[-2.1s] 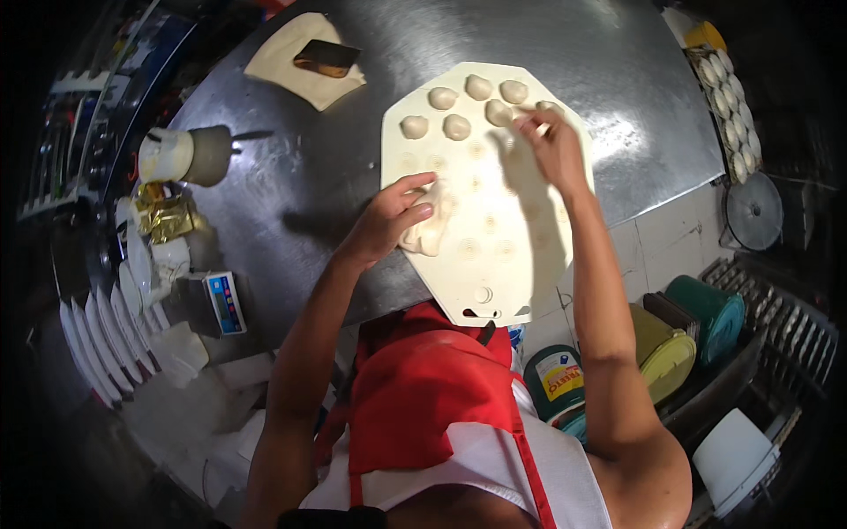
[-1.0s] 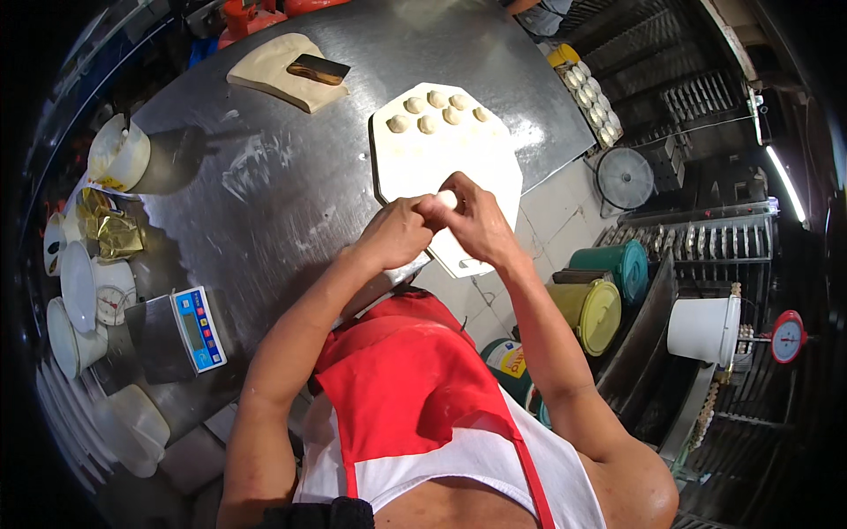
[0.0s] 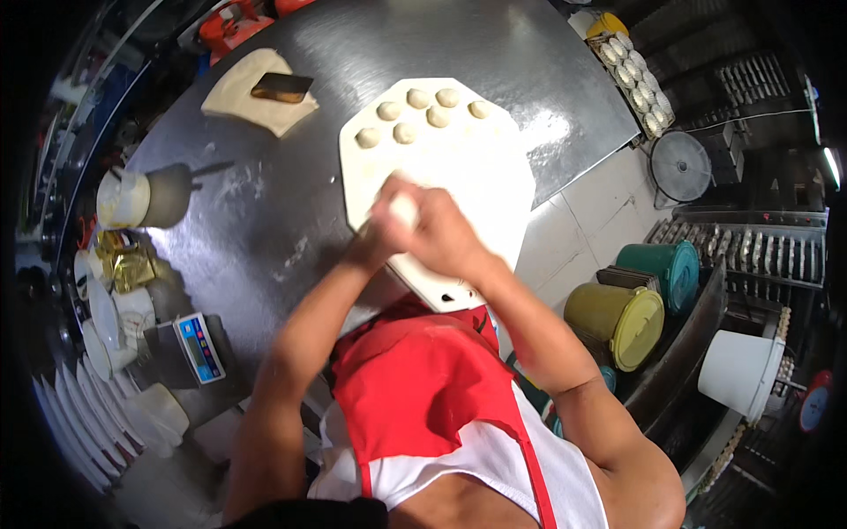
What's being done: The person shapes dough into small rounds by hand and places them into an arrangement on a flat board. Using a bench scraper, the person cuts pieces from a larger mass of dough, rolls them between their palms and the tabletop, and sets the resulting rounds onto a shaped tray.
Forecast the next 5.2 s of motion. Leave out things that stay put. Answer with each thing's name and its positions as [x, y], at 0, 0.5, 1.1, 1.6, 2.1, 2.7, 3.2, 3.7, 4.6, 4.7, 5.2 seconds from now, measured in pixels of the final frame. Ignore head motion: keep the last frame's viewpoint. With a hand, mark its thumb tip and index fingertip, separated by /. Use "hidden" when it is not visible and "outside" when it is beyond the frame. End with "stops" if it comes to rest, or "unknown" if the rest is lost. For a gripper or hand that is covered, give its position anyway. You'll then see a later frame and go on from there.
bench scraper: [282, 87] [282, 87] [282, 87] [282, 87] [282, 87] [282, 87] [282, 87] [281, 82] [257, 90] [313, 99] [299, 73]
large dough slab: [249, 93] [249, 93] [249, 93] [249, 93] [249, 93] [249, 93] [249, 93] [249, 93] [273, 76] stops
short dough piece: hidden [408, 213] [414, 209] [418, 205] [412, 202] [391, 201] [318, 289] [237, 214] [242, 107] [233, 114] hidden
long dough rope: hidden hidden hidden hidden hidden hidden hidden hidden [285, 114] [273, 109] [262, 124]
small dough ball: [402, 209] [476, 132] [483, 131] stops
small dough ball: hidden hidden [463, 198] [506, 136] stops
small dough ball: hidden hidden hidden hidden hidden [484, 184] [479, 133] hidden hidden hidden hidden
left hand: [424, 216]/[415, 206] [410, 216]/[399, 186] [442, 227]/[432, 224] [419, 212]/[420, 188] [409, 226]/[405, 224] [402, 208]/[394, 207] [316, 286]/[299, 286] [240, 214]/[228, 226] [244, 110]/[238, 105] [236, 116]/[228, 113] [249, 149]/[233, 130]
right hand: [404, 194]/[408, 187] [456, 155]/[459, 145] [443, 189]/[452, 198] [503, 141]/[509, 122] [421, 192]/[423, 183] [477, 189]/[481, 177] [479, 139]/[479, 131] [294, 95]/[297, 83] [267, 95]/[237, 81] [315, 104]/[285, 85] [287, 71]/[273, 44]

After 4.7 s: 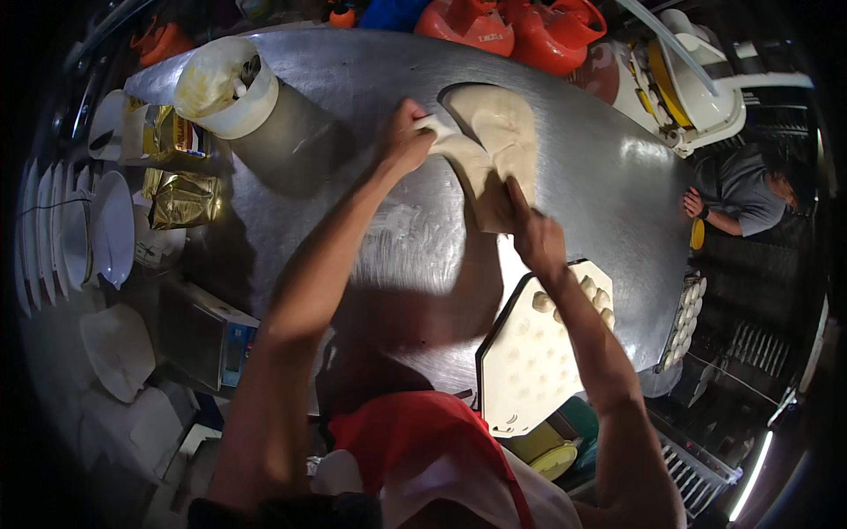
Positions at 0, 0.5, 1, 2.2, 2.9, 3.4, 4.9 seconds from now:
bench scraper: [513, 198] [521, 157] [548, 169] [548, 169] [564, 166] [535, 171] [535, 171]
long dough rope: [472, 169] [459, 183] [387, 253] [385, 286] [387, 340] [377, 322] [462, 412]
left hand: [427, 130]/[421, 116] [423, 193]/[424, 157] [361, 273]/[363, 248] [382, 275]/[357, 235] [429, 338]/[429, 309] [381, 335]/[375, 306] [487, 411]/[486, 385]
right hand: [520, 219]/[515, 176] [530, 167]/[543, 124] [426, 265]/[438, 240] [441, 242]/[464, 207] [564, 159]/[572, 148] [463, 314]/[469, 292] [500, 418]/[508, 396]

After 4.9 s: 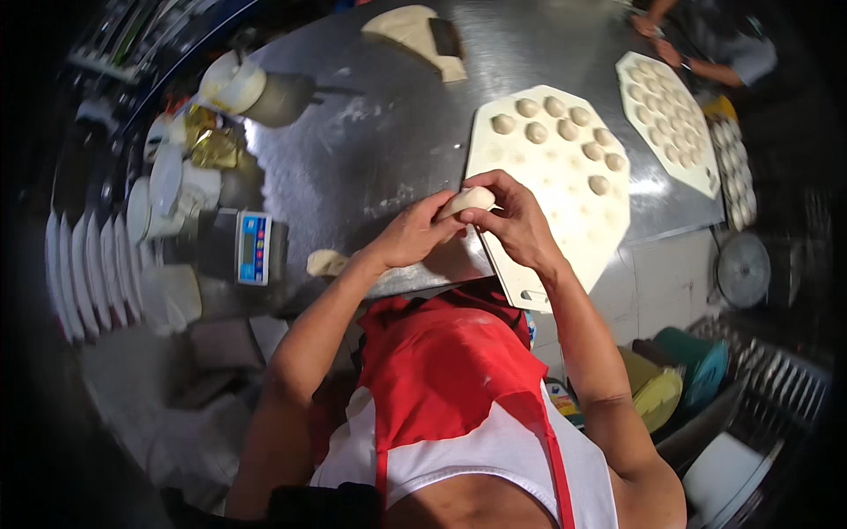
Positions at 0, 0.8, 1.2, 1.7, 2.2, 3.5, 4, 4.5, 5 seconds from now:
long dough rope: [430, 225] [399, 252] [429, 228] [400, 252] [423, 243] [418, 223] [416, 216] [423, 212] [426, 213]
small dough ball: hidden [426, 220] [484, 148] [494, 151] stops
small dough ball: hidden hidden hidden [472, 213] [514, 186] [519, 156] stops
small dough ball: hidden hidden hidden hidden hidden hidden hidden [445, 205] [572, 160]
left hand: [464, 224]/[465, 208] [446, 200]/[446, 194] [436, 208]/[436, 176] [460, 224]/[458, 220] [470, 205]/[461, 199] [444, 202]/[442, 193] [433, 211]/[430, 197] [468, 202]/[472, 199] [431, 211]/[435, 182]
right hand: [464, 210]/[467, 185] [411, 230]/[417, 218] [479, 160]/[493, 145] [447, 214]/[477, 211] [508, 188]/[517, 176] [542, 162]/[552, 153] [454, 181]/[455, 174] [436, 199]/[439, 192] [548, 165]/[561, 160]

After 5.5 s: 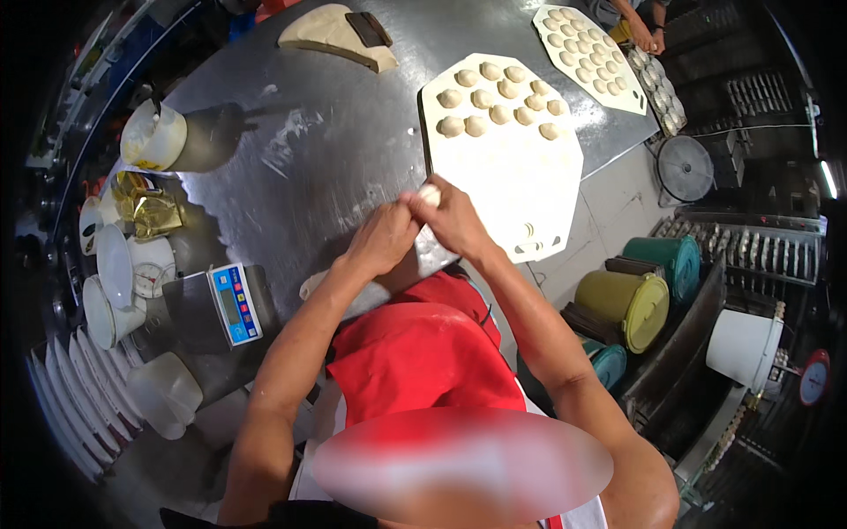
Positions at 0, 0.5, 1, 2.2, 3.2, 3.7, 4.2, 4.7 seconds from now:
long dough rope: [377, 247] [391, 222] [359, 235] [378, 225] [412, 204] [421, 210] [439, 196] [430, 214]
small dough ball: [429, 196] [461, 176] [458, 156] stops
small dough ball: hidden hidden [385, 203] [493, 157] stops
small dough ball: hidden hidden hidden [402, 200] [500, 139] stops
small dough ball: hidden hidden hidden hidden hidden hidden [485, 185] [529, 143]
left hand: [419, 216]/[411, 214] [410, 212]/[396, 199] [375, 221]/[372, 204] [396, 208]/[390, 181] [419, 199]/[416, 176] [425, 218]/[421, 222] [465, 180]/[459, 168] [441, 200]/[437, 168]
right hand: [406, 198]/[426, 201] [459, 185]/[458, 166] [378, 212]/[380, 204] [399, 205]/[401, 189] [494, 145]/[500, 136] [437, 180]/[445, 181] [468, 182]/[471, 174] [472, 176]/[472, 171]

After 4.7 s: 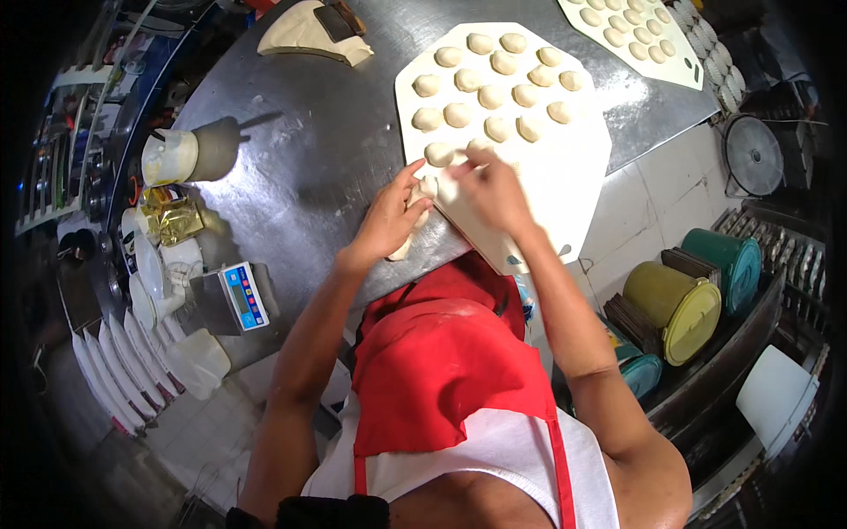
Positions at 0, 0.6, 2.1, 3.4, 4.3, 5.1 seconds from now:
long dough rope: [414, 216] [433, 222] [413, 210] [400, 207] [413, 256] [433, 254]
small dough ball: hidden [445, 217] [523, 162] stops
small dough ball: hidden hidden [418, 245] [556, 145] stops
small dough ball: hidden hidden hidden hidden [426, 264] [590, 109]
left hand: [425, 200]/[423, 163] [460, 219]/[451, 209] [442, 209]/[440, 202] [393, 218]/[392, 202] [426, 266]/[423, 259] [437, 254]/[438, 263]
right hand: [457, 173]/[462, 164] [426, 214]/[448, 209] [416, 232]/[433, 222] [443, 232]/[450, 214] [411, 240]/[436, 242] [579, 110]/[582, 96]

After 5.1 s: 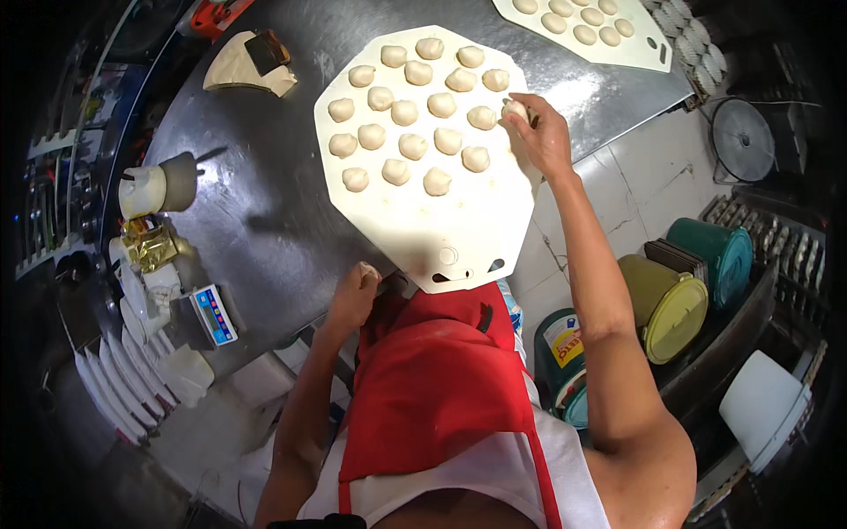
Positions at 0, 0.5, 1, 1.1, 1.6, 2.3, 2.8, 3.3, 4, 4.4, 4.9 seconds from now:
long dough rope: [368, 274] [369, 265] [354, 267] [345, 280] [403, 224] [391, 234] [394, 229] [398, 225] [257, 224] [224, 89] hidden
small dough ball: hidden hidden hidden [371, 263] [475, 196] [524, 138] stops
small dough ball: hidden hidden hidden hidden hidden hidden [385, 276] [483, 206] [521, 168] stops
left hand: [371, 274]/[374, 281] [372, 267]/[375, 246] [364, 277]/[369, 273] [364, 285]/[364, 272] [402, 232]/[400, 208] [394, 255]/[401, 246] [373, 288]/[371, 282] [399, 239]/[393, 233] [258, 224]/[250, 222] [223, 91]/[213, 82] [250, 66]/[246, 51]
right hand: [506, 115]/[511, 98] [473, 163]/[477, 143] [349, 255]/[374, 246] [342, 277]/[375, 264] [455, 207]/[475, 175] [399, 226]/[400, 208] [353, 278]/[381, 268] [470, 213]/[485, 191] [287, 187]/[295, 179] [291, 56]/[311, 31] [265, 65]/[272, 63]

